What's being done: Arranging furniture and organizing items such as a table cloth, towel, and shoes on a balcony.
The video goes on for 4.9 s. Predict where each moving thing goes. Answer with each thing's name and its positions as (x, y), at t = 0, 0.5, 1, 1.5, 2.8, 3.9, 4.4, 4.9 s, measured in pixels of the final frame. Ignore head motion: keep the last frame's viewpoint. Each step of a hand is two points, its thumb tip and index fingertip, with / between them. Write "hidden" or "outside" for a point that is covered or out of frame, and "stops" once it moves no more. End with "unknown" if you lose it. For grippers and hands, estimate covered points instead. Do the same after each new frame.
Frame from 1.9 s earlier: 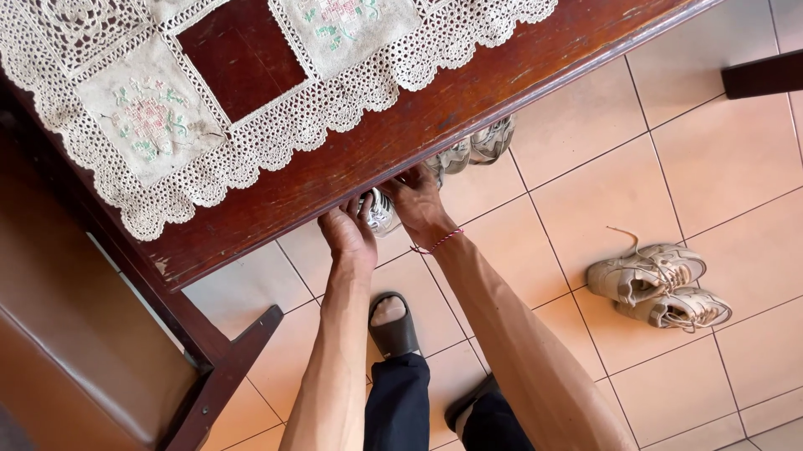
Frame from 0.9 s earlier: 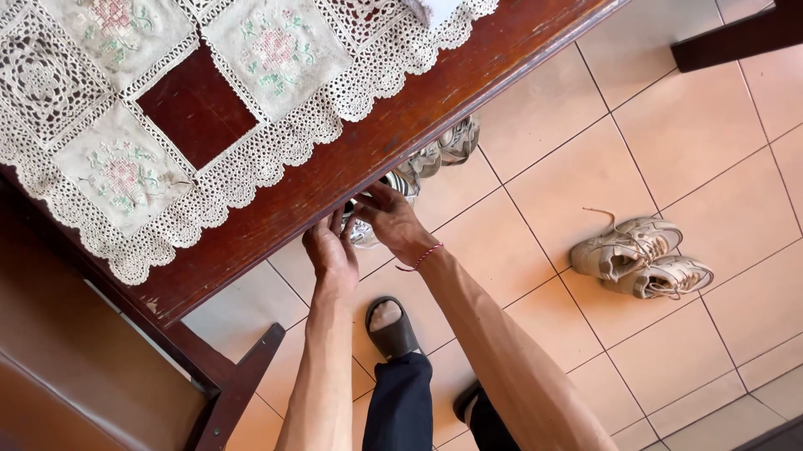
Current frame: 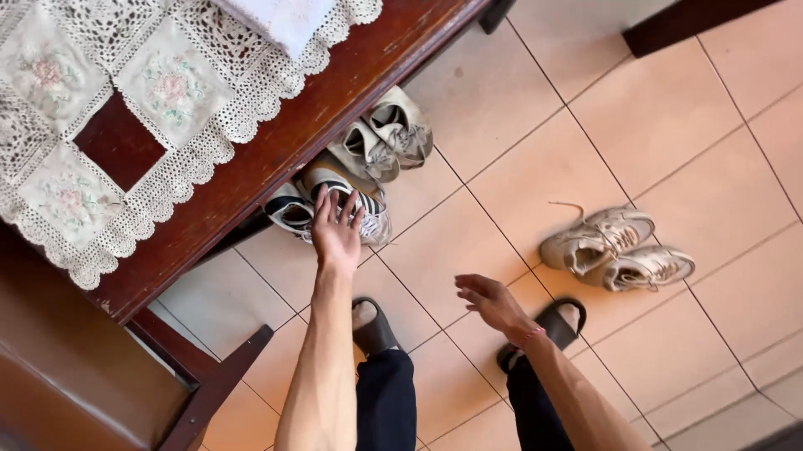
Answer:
white sneaker with black stripes: (358, 205) (353, 191) (339, 194) (344, 197) (345, 207) (307, 244) (352, 258) (373, 273)
white sneaker with black stripes: (294, 214) (294, 214) (285, 219) (286, 219) (286, 219) (319, 240) (389, 245) (400, 247)
left hand: (323, 200)/(326, 187) (294, 181)/(295, 167) (300, 187)/(298, 174) (300, 187)/(297, 176) (315, 206)/(306, 205) (303, 247)/(308, 242) (395, 311)/(391, 298) (395, 316)/(393, 312)
right hand: (463, 290)/(457, 279) (478, 299)/(473, 289) (483, 293)/(477, 281) (488, 302)/(482, 291) (491, 313)/(486, 304) (438, 303)/(437, 294) (407, 288)/(420, 258) (413, 268)/(418, 254)

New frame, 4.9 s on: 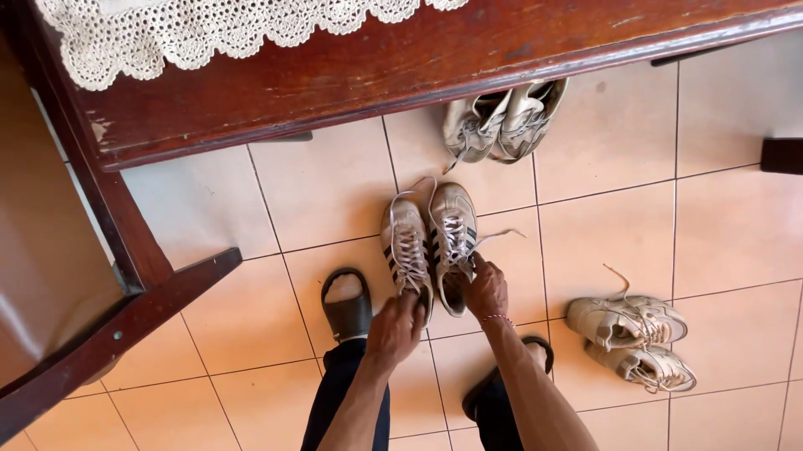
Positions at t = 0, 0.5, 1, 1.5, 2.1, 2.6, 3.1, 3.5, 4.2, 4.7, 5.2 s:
white sneaker with black stripes: (408, 254) (395, 245) (366, 176) (370, 167) (369, 176) (369, 176) (369, 176) (369, 176) (368, 174) (361, 170) (361, 167)
white sneaker with black stripes: (453, 241) (438, 243) (426, 173) (422, 160) stops
worn gray and white sneaker: (529, 120) (529, 120) (529, 120) (529, 120) (529, 120) (516, 146) (558, 201) (524, 162) (478, 137) stops
worn gray and white sneaker: (473, 127) (473, 127) (473, 127) (473, 127) (473, 127) (471, 145) (578, 141) (599, 139) (521, 137) (524, 133) (527, 128)
left hand: (422, 314)/(418, 309) (411, 270)/(416, 272) (378, 203)/(384, 199) (384, 179)/(389, 177) (369, 207)/(366, 201) (405, 279)/(410, 272) (465, 279)/(475, 275) (532, 203)/(513, 182) (412, 202)/(381, 203) (405, 185)/(395, 180) (406, 184)/(397, 177)
right hand: (458, 270)/(469, 257) (457, 275)/(464, 243) (446, 203)/(448, 169) (443, 170)/(438, 145) (460, 187)/(460, 174) (525, 109)/(510, 95) (604, 185)/(608, 180) (589, 192)/(594, 186) (492, 173)/(498, 179) (496, 171)/(498, 172) (490, 161)/(494, 157)

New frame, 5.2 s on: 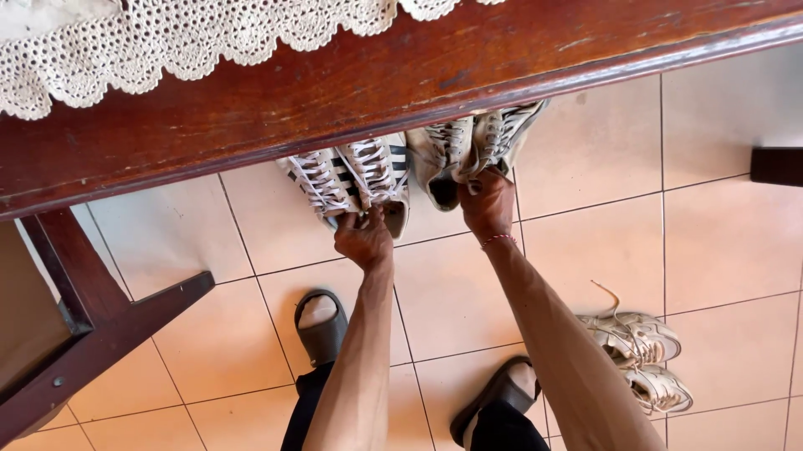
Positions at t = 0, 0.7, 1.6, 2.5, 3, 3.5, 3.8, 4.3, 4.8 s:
white sneaker with black stripes: (322, 187) (328, 190) (329, 188) (372, 192) stops
worn gray and white sneaker: (501, 140) (498, 151) (495, 145) (563, 134) stops
beige sneaker: (629, 340) (629, 340) (629, 340) (669, 351) (600, 324) (619, 327) (582, 314) (585, 266) (581, 153)
beige sneaker: (655, 388) (655, 388) (655, 388) (730, 412) (692, 364) (718, 366) (690, 352) (673, 287) (710, 147)
left hand: (374, 202)/(365, 195) (369, 218)/(357, 218) (377, 219)/(364, 220) (621, 375)/(629, 361) (577, 380)/(568, 368) (624, 375)/(609, 376) (581, 342)/(580, 340) (611, 299)/(603, 298) (623, 194)/(619, 197)
right hand: (460, 177)/(464, 173) (487, 128)/(505, 129) (496, 128)/(512, 89) (632, 391)/(650, 394) (622, 412)/(619, 394) (642, 391)/(647, 390) (647, 362)/(646, 371) (638, 307)/(647, 308) (665, 189)/(672, 178)

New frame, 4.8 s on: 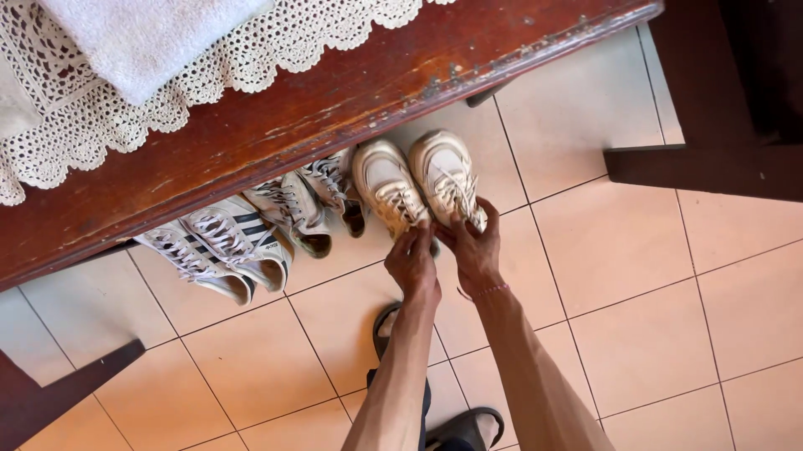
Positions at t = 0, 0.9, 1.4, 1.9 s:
beige sneaker: (391, 190) (399, 154) (402, 158) (403, 159)
beige sneaker: (448, 182) (456, 137) stops
left hand: (424, 224)/(427, 226) (431, 176)/(430, 179) (432, 183)/(430, 182) (432, 189)/(424, 182)
right hand: (456, 214)/(473, 201) (466, 164)/(478, 152) (462, 157)/(476, 144) (460, 170)/(481, 142)

